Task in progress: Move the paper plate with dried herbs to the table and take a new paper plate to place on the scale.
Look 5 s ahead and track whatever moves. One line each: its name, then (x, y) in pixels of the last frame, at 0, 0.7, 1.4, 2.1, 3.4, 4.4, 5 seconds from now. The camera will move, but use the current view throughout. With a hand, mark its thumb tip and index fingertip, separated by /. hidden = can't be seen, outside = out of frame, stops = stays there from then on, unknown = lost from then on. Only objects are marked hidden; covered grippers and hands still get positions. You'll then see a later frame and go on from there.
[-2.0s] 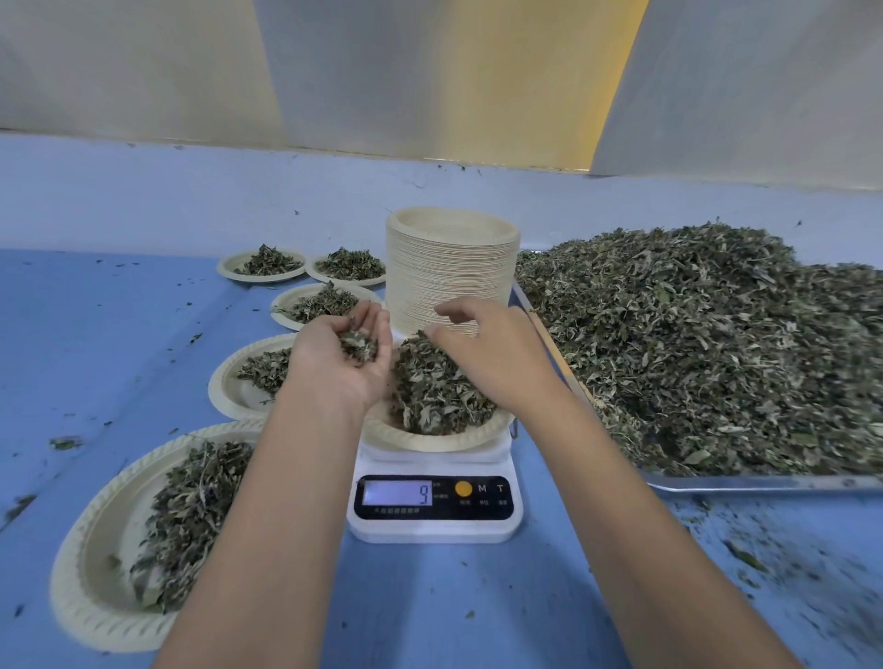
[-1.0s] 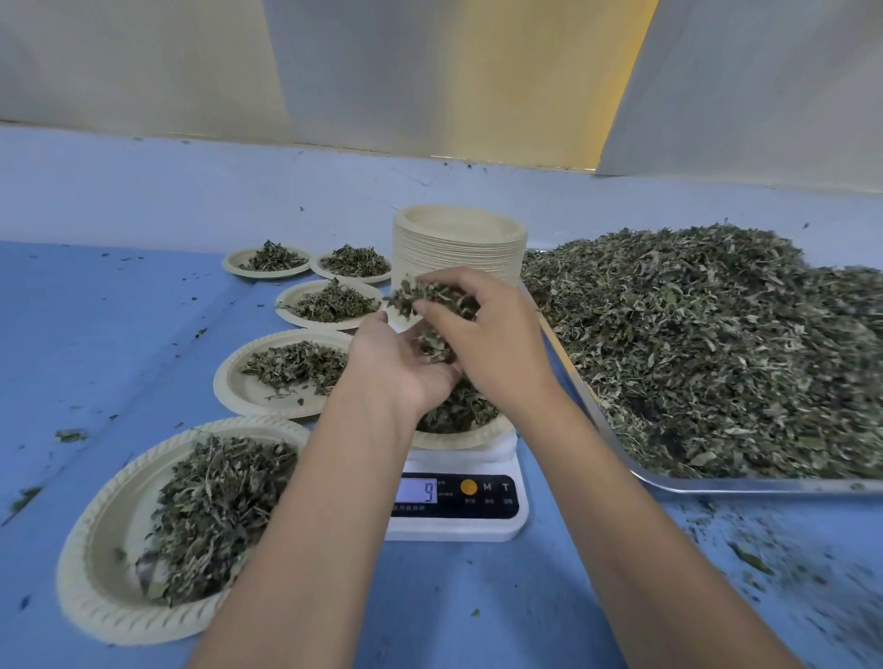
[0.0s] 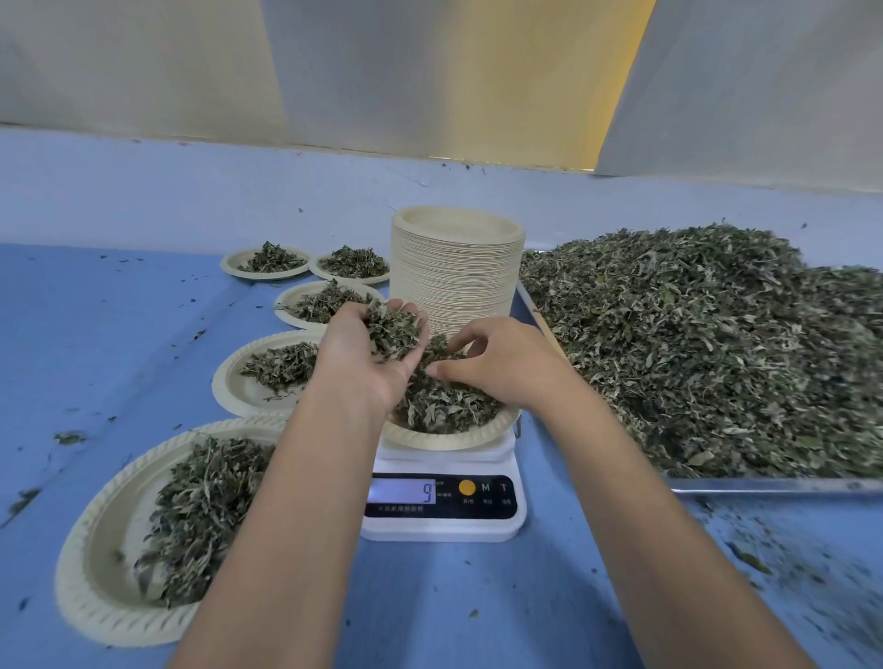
small handful of dried herbs: (392, 331) (417, 334) (426, 334) (526, 326) hidden hidden hidden
left hand: (380, 305)/(400, 298) (397, 314)/(415, 301) (410, 288)/(433, 292) (512, 286)/(534, 284) (512, 305)/(538, 299) (388, 289)/(417, 279) (477, 300)/(508, 299)
right hand: (422, 364)/(444, 346) (455, 288)/(460, 279) (418, 304)/(418, 296) (518, 299)/(515, 290) (598, 321)/(589, 312) (478, 323)/(469, 315) (616, 416)/(605, 409)

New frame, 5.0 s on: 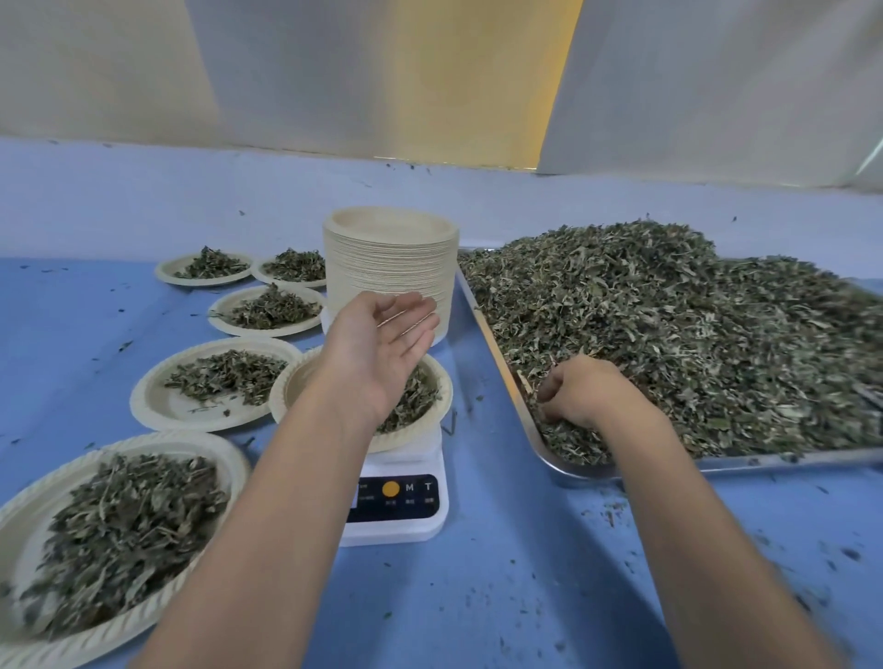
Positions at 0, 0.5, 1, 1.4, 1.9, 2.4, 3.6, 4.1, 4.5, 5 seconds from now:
pinch of dried herbs: hidden hidden (546, 349) (431, 288) (362, 323) (326, 299) (327, 301) (347, 306) (357, 309) (363, 314)
left hand: (398, 301)/(427, 299) (380, 303)/(408, 296) (357, 304)/(383, 294) (304, 294)/(333, 285) (359, 294)/(373, 279) (317, 290)/(326, 274) (321, 295)/(328, 279) (338, 299)/(348, 281) (349, 300)/(360, 278) (356, 309)/(370, 290)
right hand: (547, 408)/(539, 402) (534, 406)/(526, 396) (550, 339)/(541, 335) (435, 281)/(437, 269) (360, 308)/(349, 294) (377, 310)/(371, 299) (374, 298)/(377, 280) (347, 313)/(350, 276) (355, 312)/(352, 295) (371, 309)/(369, 293)

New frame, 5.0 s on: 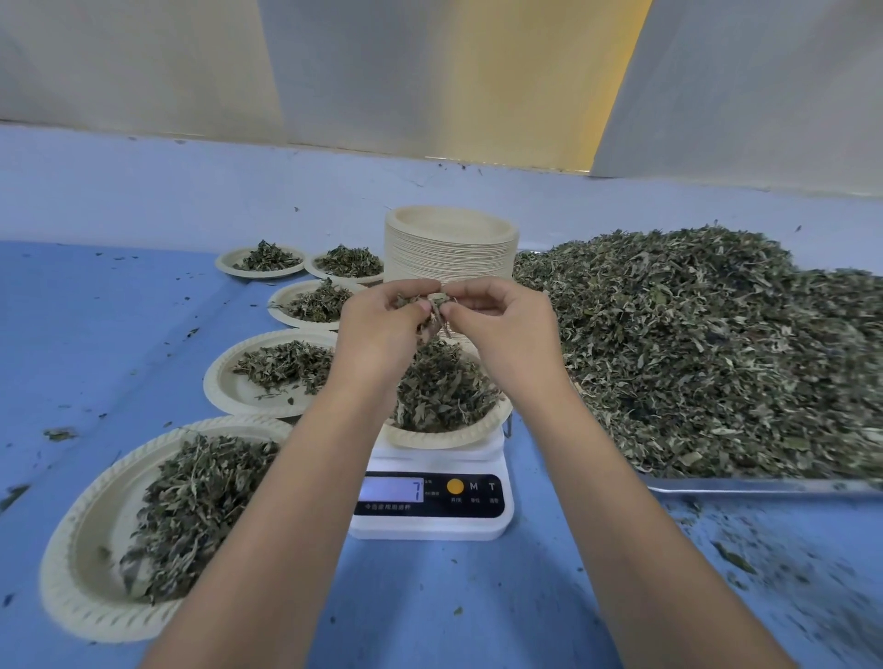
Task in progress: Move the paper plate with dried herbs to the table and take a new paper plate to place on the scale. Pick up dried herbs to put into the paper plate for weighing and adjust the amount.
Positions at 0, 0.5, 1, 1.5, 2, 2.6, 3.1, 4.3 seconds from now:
paper plate with dried herbs: (435, 393) (435, 393) (435, 393) (435, 393) (435, 393) (431, 388) (374, 352) (206, 299)
pinch of dried herbs: (433, 312) (562, 314) hidden hidden hidden hidden hidden hidden
left hand: (425, 306)/(442, 288) (553, 318)/(566, 298) (629, 347)/(624, 348) (615, 349)/(647, 333) (368, 289)/(401, 264) (342, 350)/(346, 328) (290, 331)/(291, 318) (164, 325)/(159, 319)
right hand: (440, 307)/(443, 291) (567, 311)/(564, 296) (658, 357)/(635, 340) (632, 346)/(622, 329) (508, 310)/(488, 306) (507, 335)/(482, 331) (466, 279)/(434, 292) (290, 254)/(263, 265)

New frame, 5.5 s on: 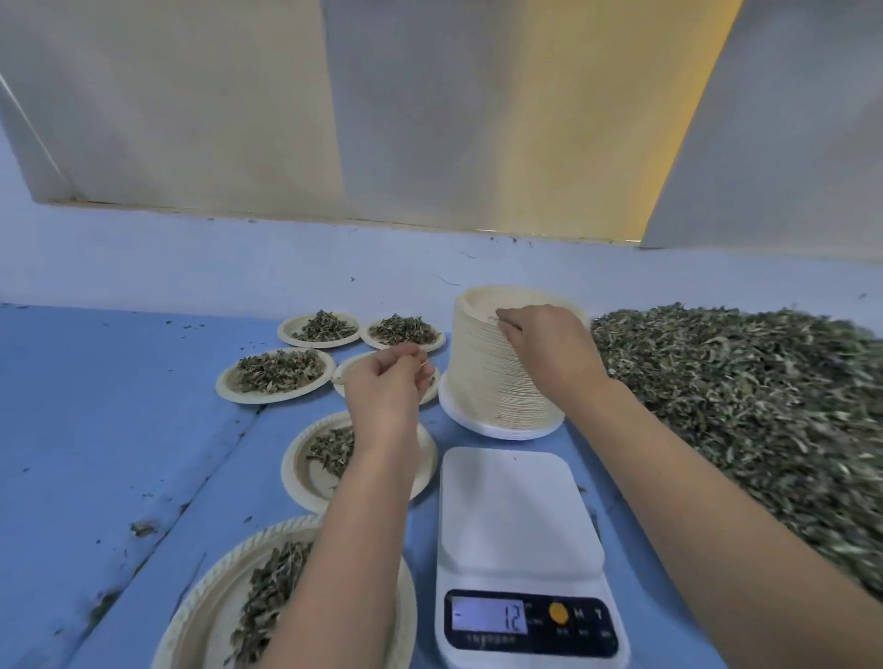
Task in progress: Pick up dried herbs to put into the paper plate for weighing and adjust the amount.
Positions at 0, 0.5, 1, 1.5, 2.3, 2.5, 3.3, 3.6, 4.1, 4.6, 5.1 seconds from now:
beige paper plate: (521, 309) (521, 309) (517, 270) (492, 377) (507, 492) (507, 492) (516, 499) stops
left hand: (409, 362)/(417, 348) (418, 366)/(426, 353) (436, 368)/(449, 355) (429, 396)/(431, 415) (407, 444)/(422, 481) (407, 448)/(422, 484) (627, 419)/(666, 447) (607, 424)/(645, 447) (609, 422)/(651, 445) (605, 426)/(643, 449) (587, 414)/(622, 433)
right hand: (509, 318)/(508, 323) (516, 320)/(517, 341) (513, 310)/(496, 291) (501, 403)/(514, 353) (596, 456)/(620, 480) (599, 454)/(619, 483) (731, 558)/(744, 602) (660, 468)/(648, 483) (638, 456)/(622, 430) (657, 470)/(648, 450) (696, 410)/(684, 405)

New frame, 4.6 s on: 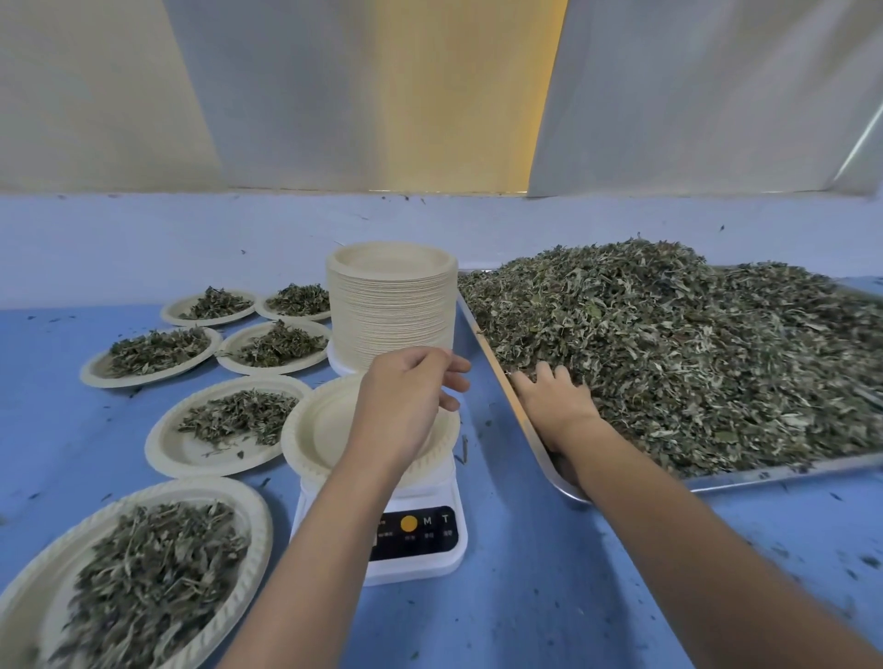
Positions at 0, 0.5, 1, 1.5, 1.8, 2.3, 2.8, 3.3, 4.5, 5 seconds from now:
handful of dried herbs: hidden (554, 343) (395, 342) (377, 398) (377, 396) (407, 426) stops
left hand: (441, 352)/(472, 367) (422, 343)/(454, 356) (318, 313)/(356, 311) (306, 314)/(344, 311) (296, 317)/(334, 312) (296, 322)/(334, 317) (302, 325)/(339, 319) (301, 328)/(338, 323) (425, 343)/(461, 351) (419, 342)/(453, 349)
right hand: (529, 395)/(524, 380) (550, 335)/(545, 333) (387, 299)/(382, 305) (353, 355)/(354, 374) (360, 345)/(358, 371) (413, 306)/(390, 305) (415, 308)/(392, 310) (363, 350)/(345, 332) (552, 347)/(546, 305) (532, 340)/(532, 334)

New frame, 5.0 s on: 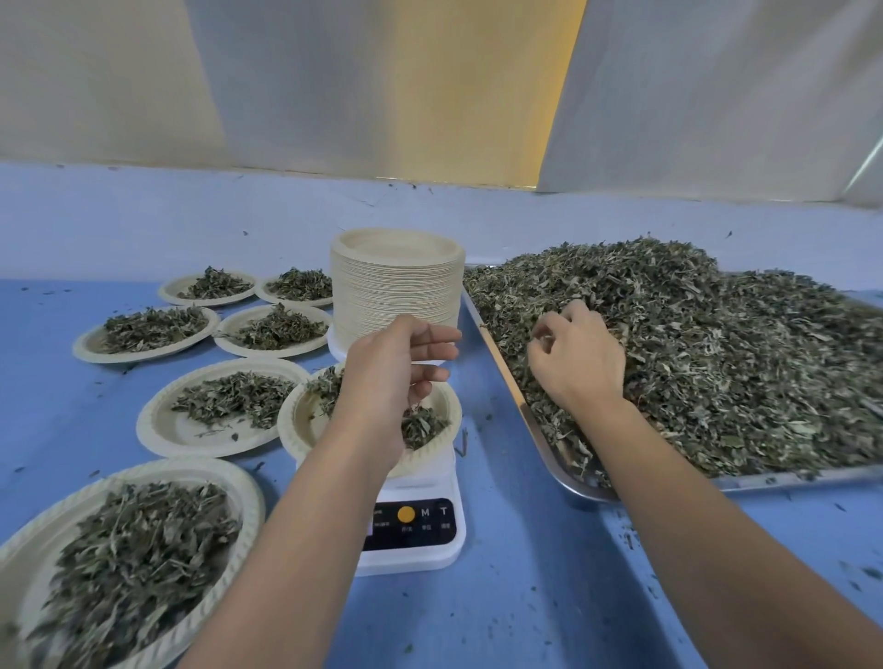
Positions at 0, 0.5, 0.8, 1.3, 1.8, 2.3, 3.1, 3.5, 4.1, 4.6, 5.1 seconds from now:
clump of dried herbs: hidden hidden hidden (575, 340) (396, 298) (351, 349) (363, 346) (370, 334) (319, 318) stops
left hand: (425, 328)/(461, 337) (405, 324)/(441, 329) (402, 324)/(438, 329) (401, 329)/(437, 334) (336, 289)/(362, 293) (316, 304)/(345, 294) (346, 312)/(360, 308) (367, 329)/(359, 307) (322, 314)/(315, 294) (321, 317)/(311, 301) (321, 318)/(311, 303)
right hand: (538, 335)/(538, 329) (538, 362)/(533, 354) (554, 380)/(530, 372) (569, 333)/(569, 320) (400, 291)/(390, 258) (342, 337)/(321, 312) (367, 331)/(347, 303) (378, 316)/(366, 291) (360, 324)/(371, 345) (399, 294)/(375, 293) (378, 310)/(367, 307)

